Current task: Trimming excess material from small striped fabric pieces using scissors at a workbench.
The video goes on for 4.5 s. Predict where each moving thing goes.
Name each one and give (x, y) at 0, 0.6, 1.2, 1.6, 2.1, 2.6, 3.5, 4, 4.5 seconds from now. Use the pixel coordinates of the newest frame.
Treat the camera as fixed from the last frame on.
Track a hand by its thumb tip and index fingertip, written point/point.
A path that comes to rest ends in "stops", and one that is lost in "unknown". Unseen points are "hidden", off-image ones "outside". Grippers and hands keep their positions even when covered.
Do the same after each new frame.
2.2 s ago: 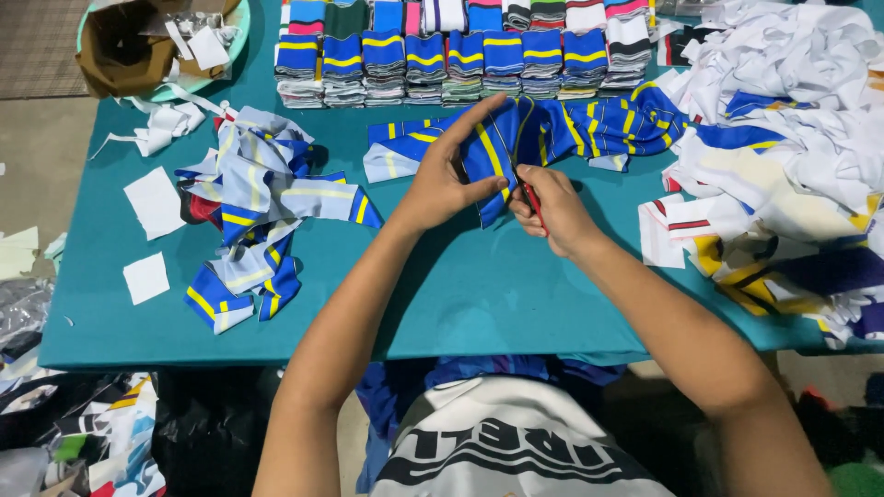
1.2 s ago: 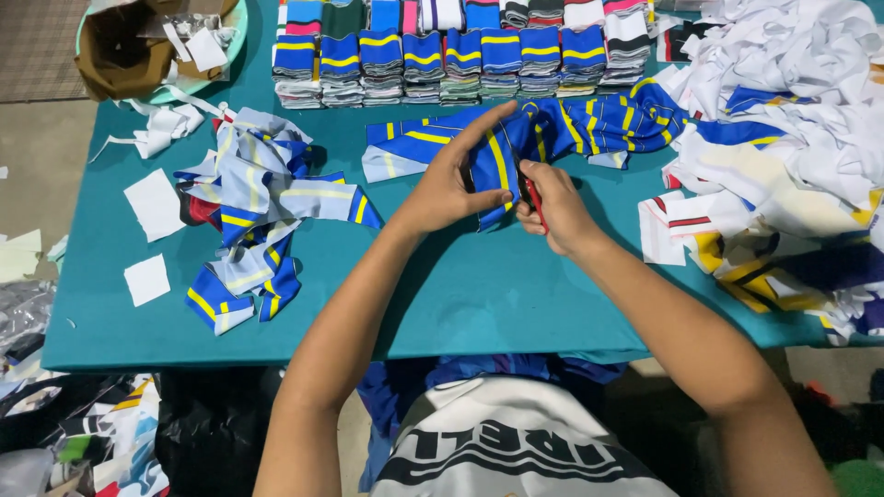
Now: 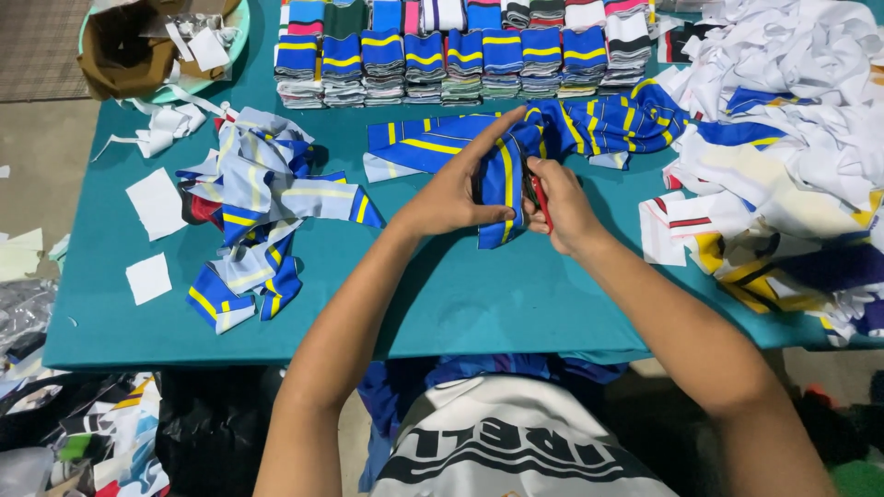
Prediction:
blue fabric with yellow stripes: (539, 135) (539, 137) (526, 131) (502, 110) (505, 115) (532, 152) (513, 137) (516, 133) (541, 136)
red-handled thread snips: (539, 196) (539, 195) (564, 162) (565, 132) (626, 106) (584, 150) (536, 156) (537, 158) (517, 189)
left hand: (516, 213)/(525, 101) (512, 220)/(523, 105) (468, 124)/(477, 99) (387, 100)/(361, 47) (408, 107)/(414, 72) (459, 154)/(474, 127) (472, 132)/(475, 85) (491, 156)/(469, 87) (492, 160)/(468, 80)
right hand: (523, 159)/(524, 195) (525, 160)/(517, 193) (529, 150)/(541, 152) (560, 138)/(561, 121) (607, 89)/(600, 96) (557, 161)/(574, 145) (532, 158)/(517, 139) (530, 157)/(517, 162) (513, 168)/(498, 197)

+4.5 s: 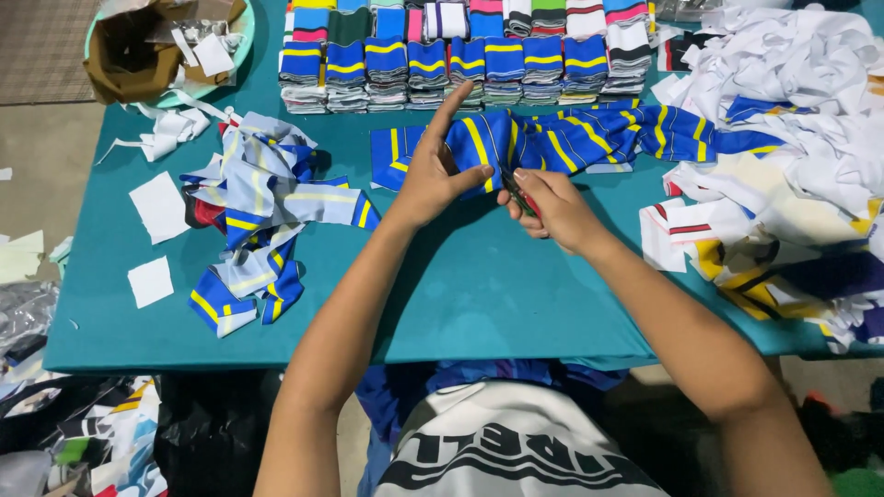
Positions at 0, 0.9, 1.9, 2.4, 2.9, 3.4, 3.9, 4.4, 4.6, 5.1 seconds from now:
blue fabric with yellow stripes: (541, 141) (544, 139) (546, 140) (546, 140) (544, 139) (543, 139) (530, 132) (505, 122) (502, 126) (532, 152)
red-handled thread snips: (518, 193) (520, 192) (525, 186) (528, 187) (530, 190) (530, 190) (558, 167) (552, 147) (556, 146) (721, 92)
left hand: (493, 165)/(470, 85) (504, 170)/(467, 84) (513, 187)/(483, 90) (514, 193)/(496, 97) (513, 201)/(502, 100) (510, 209)/(507, 102) (491, 174)/(461, 81) (458, 125)/(418, 62) (431, 114)/(433, 94) (498, 186)/(515, 141)
right hand: (514, 173)/(499, 201) (515, 166)/(512, 195) (520, 161)/(522, 189) (522, 161)/(523, 190) (524, 159)/(525, 191) (523, 159)/(528, 191) (538, 151)/(528, 171) (527, 160)/(545, 123) (541, 143)/(542, 140) (685, 101)/(691, 85)

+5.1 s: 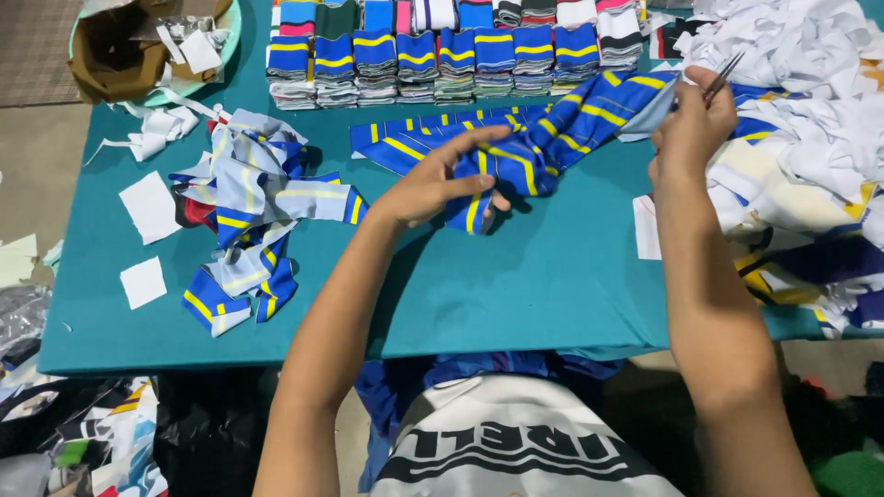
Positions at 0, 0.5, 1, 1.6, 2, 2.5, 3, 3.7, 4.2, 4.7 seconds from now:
blue fabric with yellow stripes: (528, 145) (505, 149) (499, 140) (506, 135) (507, 137) (505, 140) (506, 137) stops
red-handled thread snips: (718, 80) (547, 163) (560, 151) (567, 140) (561, 146) (556, 141) (512, 184) (517, 187) (516, 186) (516, 180)
left hand: (494, 180)/(510, 134) (435, 144)/(409, 115) (430, 119)/(412, 114) (454, 117)/(463, 122) (479, 144)/(483, 98) (467, 139)/(479, 109) (478, 148)/(466, 91) (497, 168)/(479, 96) (500, 167)/(478, 95) (499, 165)/(472, 90)
right hand: (682, 90)/(688, 74) (530, 170)/(523, 160) (526, 159)/(532, 133) (546, 136)/(549, 127) (534, 142)/(536, 135) (538, 137)/(537, 131) (513, 159)/(511, 202) (506, 159)/(507, 192) (505, 160)/(509, 184) (510, 158)/(510, 184)

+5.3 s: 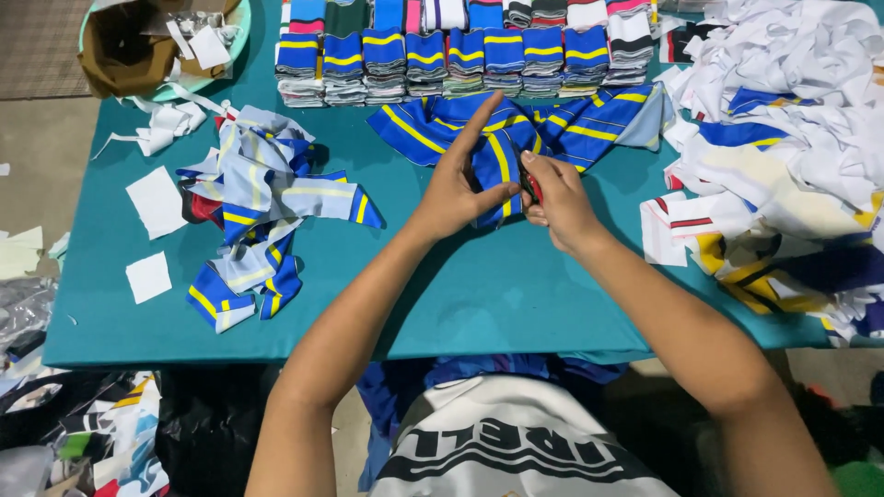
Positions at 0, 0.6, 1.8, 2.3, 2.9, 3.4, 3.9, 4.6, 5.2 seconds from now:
red-handled thread snips: (530, 184) (526, 181) (527, 181) (530, 185) (534, 185) (534, 185) (536, 184) (555, 156) (580, 133)
left hand: (519, 185)/(499, 99) (499, 155)/(490, 100) (511, 182)/(500, 97) (517, 194)/(505, 100) (522, 208)/(510, 102) (519, 209)/(510, 100) (519, 217)/(517, 105) (446, 113)/(449, 91) (456, 141)/(461, 120)
right hand: (523, 154)/(523, 190) (521, 154)/(512, 185) (521, 155)/(521, 188) (523, 155)/(520, 194) (525, 155)/(523, 190) (522, 155)/(527, 186) (525, 154)/(528, 189) (522, 156)/(544, 121) (549, 129)/(572, 98)

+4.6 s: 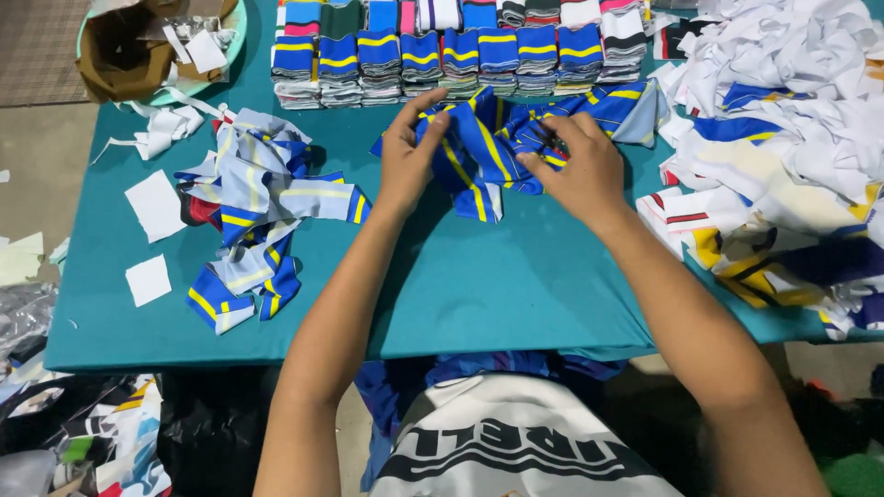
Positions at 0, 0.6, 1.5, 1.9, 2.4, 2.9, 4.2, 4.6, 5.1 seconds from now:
blue fabric with yellow stripes: (508, 141) (511, 144) (516, 134) (522, 132) (523, 131) (525, 132) (529, 129) (521, 128) (501, 108)
red-handled thread snips: (554, 156) (579, 133) (509, 183) (519, 181) (520, 179) (523, 180) (525, 178) (530, 159) (614, 119)
left hand: (444, 114)/(447, 92) (455, 142)/(460, 121) (480, 157)/(474, 101) (493, 161)/(493, 110) (506, 170)/(499, 108) (510, 178)/(502, 106) (513, 198)/(513, 109) (498, 164)/(486, 96) (416, 105)/(389, 54)
right hand: (521, 157)/(543, 121) (548, 129)/(570, 97) (509, 159)/(506, 192) (519, 150)/(509, 191) (520, 150)/(515, 189) (522, 149)/(517, 186) (526, 145)/(526, 185) (537, 138)/(517, 163) (603, 99)/(602, 88)

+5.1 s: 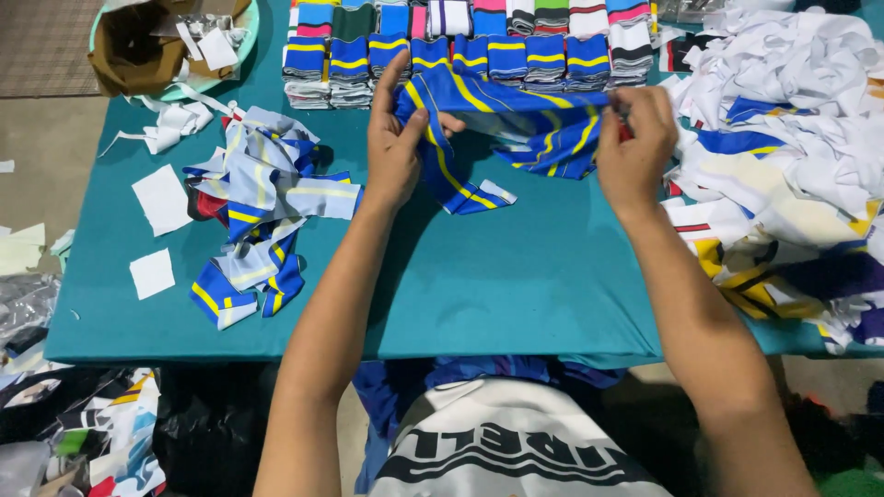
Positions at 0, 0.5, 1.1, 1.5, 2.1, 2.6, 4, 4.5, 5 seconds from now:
blue fabric with yellow stripes: (511, 113) (525, 138) (537, 137) (536, 137) (538, 136) (539, 136) (546, 135) (546, 135) (528, 141)
red-handled thread snips: (623, 127) (555, 166) (530, 188) (528, 184) (528, 184) (527, 183) (540, 181) (537, 178) (588, 142)
left hand: (427, 107)/(402, 56) (474, 146)/(481, 112) (506, 174)/(486, 96) (515, 175)/(490, 95) (514, 174)/(489, 94) (512, 171)/(488, 98) (526, 203)/(516, 107) (524, 207)/(516, 108) (436, 113)/(444, 91)
right hand: (612, 107)/(612, 96) (552, 138)/(529, 149) (525, 163)/(518, 188) (526, 163)/(520, 190) (523, 163)/(518, 190) (524, 163)/(525, 185) (536, 154)/(526, 182) (534, 157)/(520, 178) (562, 155)/(584, 125)

